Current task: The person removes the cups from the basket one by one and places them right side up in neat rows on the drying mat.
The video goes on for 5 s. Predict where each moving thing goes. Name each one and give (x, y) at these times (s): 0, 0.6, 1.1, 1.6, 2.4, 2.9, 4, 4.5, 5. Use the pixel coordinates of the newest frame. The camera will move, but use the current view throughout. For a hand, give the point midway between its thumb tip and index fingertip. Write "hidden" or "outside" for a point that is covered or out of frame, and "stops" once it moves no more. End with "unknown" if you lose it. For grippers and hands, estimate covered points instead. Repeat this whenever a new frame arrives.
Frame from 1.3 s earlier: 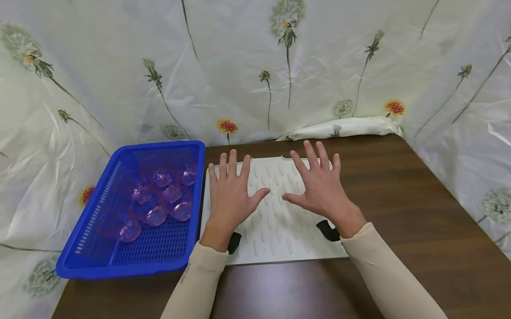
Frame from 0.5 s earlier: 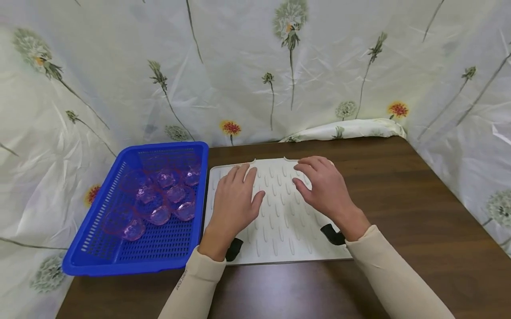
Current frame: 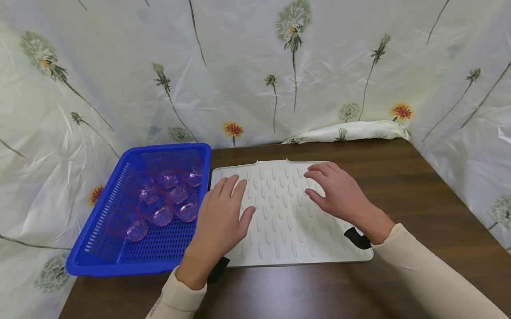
left hand: (259, 193) (243, 216) (200, 222) (187, 222) (153, 216) (135, 215) (145, 217) stops
right hand: (315, 183) (339, 203) (358, 233) (360, 240) stops

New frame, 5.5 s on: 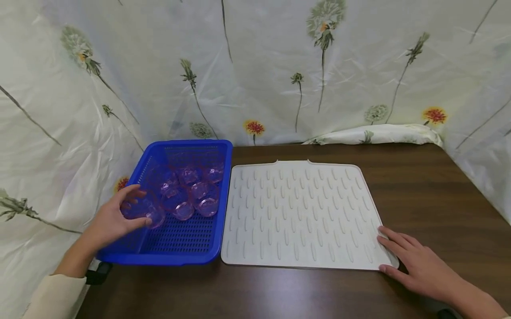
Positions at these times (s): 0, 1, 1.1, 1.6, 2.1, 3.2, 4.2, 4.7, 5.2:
pink transparent cup: (143, 210) (153, 187) (161, 182) (221, 149) (270, 138) (316, 159) (346, 165) (347, 170) (351, 173)
left hand: (161, 201) (174, 180) (182, 176) (239, 144) (285, 133) (325, 156) (354, 164) (355, 170) (358, 173)

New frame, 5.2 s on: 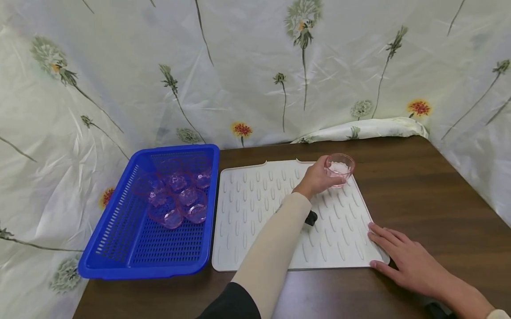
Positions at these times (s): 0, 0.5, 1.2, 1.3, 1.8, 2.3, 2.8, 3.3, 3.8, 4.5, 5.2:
left hand: (346, 170) (346, 170) (345, 169) (345, 169) (323, 144) (282, 163) (219, 184) (190, 183) (176, 184) (180, 205) (181, 207)

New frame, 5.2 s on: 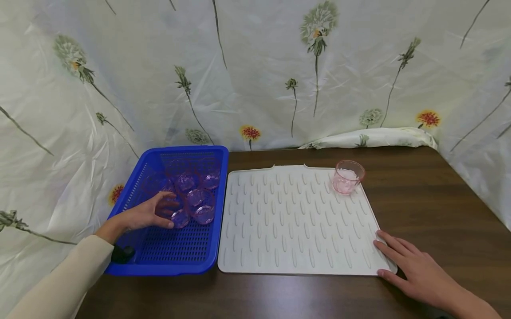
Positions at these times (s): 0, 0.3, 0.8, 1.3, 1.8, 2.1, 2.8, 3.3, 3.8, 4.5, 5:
pink transparent cup: (174, 213) (174, 213) (161, 199) (155, 177) (170, 164) (185, 155) (220, 146) (257, 143) (288, 149) (312, 167) (312, 173)
left hand: (189, 207) (190, 207) (178, 195) (170, 172) (187, 159) (199, 152) (234, 143) (269, 140) (297, 147) (321, 165) (322, 171)

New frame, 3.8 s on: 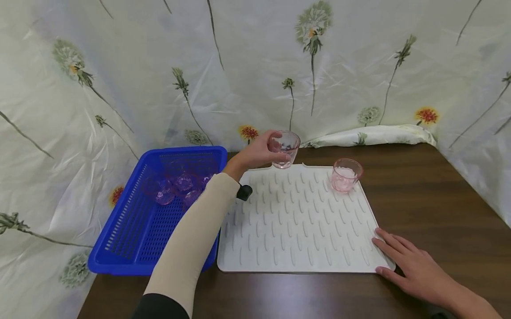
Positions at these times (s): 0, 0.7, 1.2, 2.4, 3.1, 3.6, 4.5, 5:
pink transparent cup: (284, 149) (310, 166) (309, 172) (314, 176) stops
left hand: (295, 147) (319, 163) (319, 170) (324, 174) (306, 168) (281, 168) (203, 190) (202, 208)

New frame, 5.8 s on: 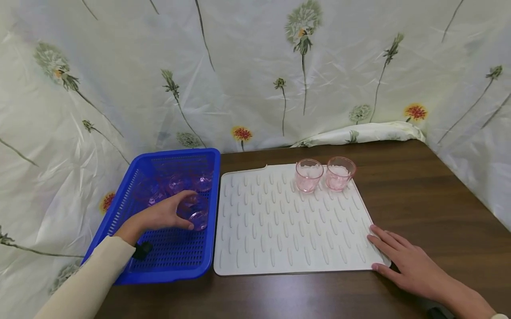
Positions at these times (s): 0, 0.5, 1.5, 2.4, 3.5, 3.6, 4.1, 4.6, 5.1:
pink transparent cup: (195, 214) (194, 213) (184, 190) (220, 169) (271, 161) (271, 163) (277, 172) (279, 176) (279, 177)
left hand: (209, 207) (209, 207) (203, 184) (237, 166) (282, 157) (282, 160) (288, 169) (289, 173) (290, 175)

